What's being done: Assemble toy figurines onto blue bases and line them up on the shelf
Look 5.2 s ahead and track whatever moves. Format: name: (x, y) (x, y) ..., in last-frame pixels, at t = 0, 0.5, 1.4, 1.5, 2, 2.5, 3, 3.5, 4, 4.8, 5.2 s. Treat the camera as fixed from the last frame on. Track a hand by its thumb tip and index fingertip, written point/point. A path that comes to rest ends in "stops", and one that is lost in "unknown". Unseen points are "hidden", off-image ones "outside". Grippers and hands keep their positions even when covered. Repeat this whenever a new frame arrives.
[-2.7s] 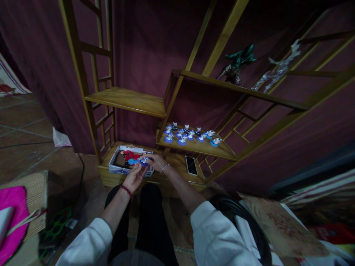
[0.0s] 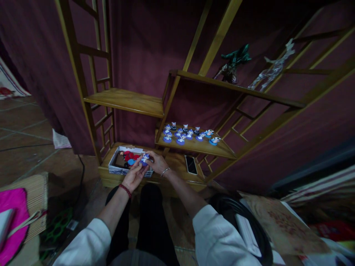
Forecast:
small white and purple figurine with round blue-purple base: (145, 160) (149, 159) (163, 163) (164, 163) (172, 160) (178, 159) (186, 161) (194, 161) (200, 157) (201, 147) (199, 144)
left hand: (143, 165)/(142, 156) (147, 164)/(146, 155) (161, 167)/(161, 159) (162, 167)/(162, 158) (170, 164)/(170, 155) (176, 164)/(176, 156) (186, 166)/(185, 158) (192, 164)/(191, 159) (197, 160)/(197, 157) (197, 157)/(201, 149) (197, 158)/(201, 148)
right hand: (147, 161)/(145, 153) (151, 161)/(149, 155) (164, 164)/(163, 160) (166, 163)/(164, 159) (173, 163)/(172, 156) (177, 166)/(177, 156) (184, 167)/(185, 157) (192, 167)/(193, 157) (197, 163)/(198, 154) (198, 152)/(199, 145) (196, 149)/(198, 140)

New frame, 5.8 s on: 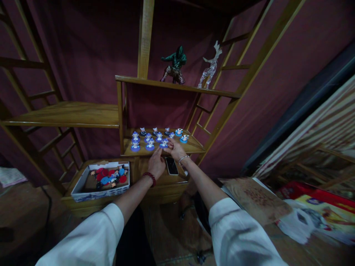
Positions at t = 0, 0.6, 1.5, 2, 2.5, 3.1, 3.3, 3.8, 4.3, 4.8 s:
right hand: (163, 150)/(164, 139) (164, 150)/(164, 139) (165, 145)/(164, 137) (164, 145)/(161, 140) (163, 145)/(160, 141) (163, 145)/(158, 137) (163, 146)/(161, 133) (162, 143)/(161, 140) stops

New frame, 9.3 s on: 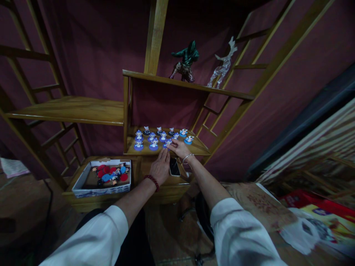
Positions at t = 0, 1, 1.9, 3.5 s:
left hand: (164, 166)/(170, 153) (164, 167)/(169, 153) (161, 172)/(169, 155) (116, 192)/(119, 186)
right hand: (167, 146)/(167, 143) (167, 147)/(167, 145) (174, 149)/(173, 144) (126, 184)/(122, 181)

